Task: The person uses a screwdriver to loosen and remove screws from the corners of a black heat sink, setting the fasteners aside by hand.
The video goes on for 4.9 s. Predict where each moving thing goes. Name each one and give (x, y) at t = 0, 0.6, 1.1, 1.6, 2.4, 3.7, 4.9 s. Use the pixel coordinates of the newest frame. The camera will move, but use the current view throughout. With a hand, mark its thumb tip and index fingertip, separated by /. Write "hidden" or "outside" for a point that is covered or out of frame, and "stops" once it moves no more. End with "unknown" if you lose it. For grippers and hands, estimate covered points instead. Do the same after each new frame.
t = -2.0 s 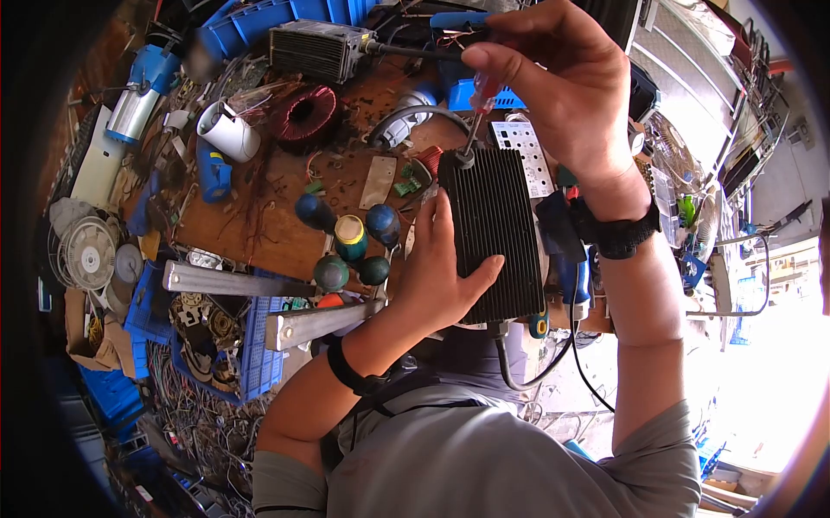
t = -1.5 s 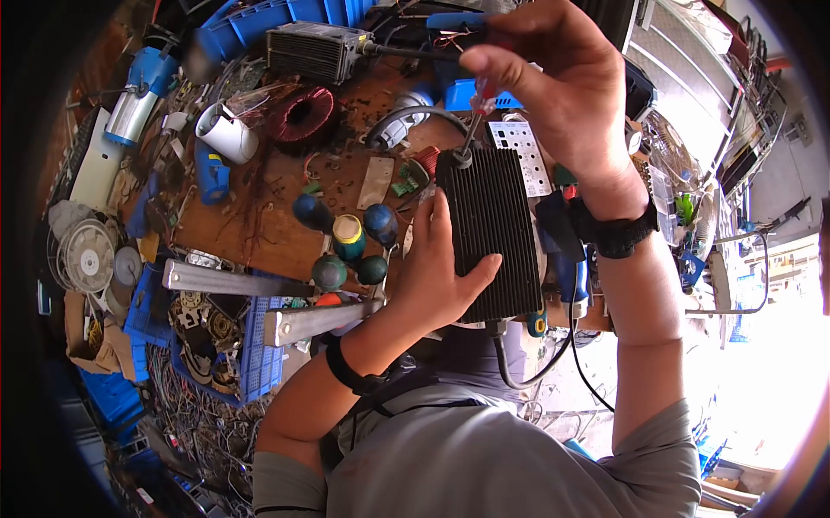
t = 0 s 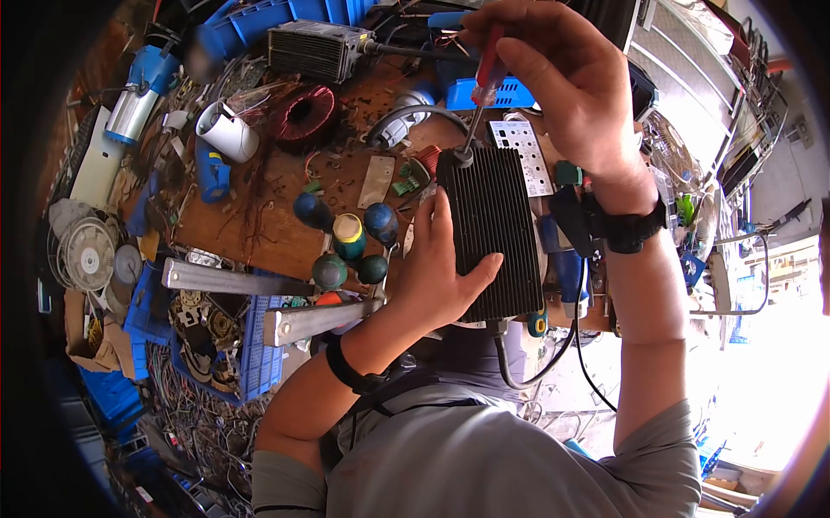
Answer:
right hand: (492, 46)/(499, 23) (491, 40)/(496, 10) (493, 41)/(498, 23) (492, 50)/(487, 21) (486, 57)/(500, 25) (484, 41)/(492, 8) (515, 61)/(520, 31)

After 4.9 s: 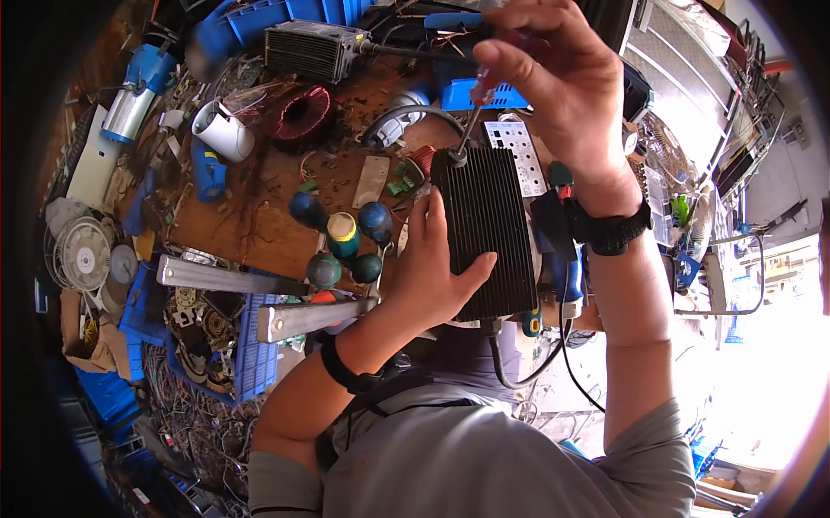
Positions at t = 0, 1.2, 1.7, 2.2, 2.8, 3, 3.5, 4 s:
red-handled screwdriver: (481, 93) (484, 93) (484, 93) (482, 94) (489, 90) (498, 88) stops
right hand: (509, 60)/(514, 31) (500, 42)/(512, 17) (502, 59)/(530, 26) (511, 72)/(527, 29) (478, 3)/(518, 26) (507, 8)/(538, 19) (488, 33)/(500, 35) (482, 40)/(490, 25)

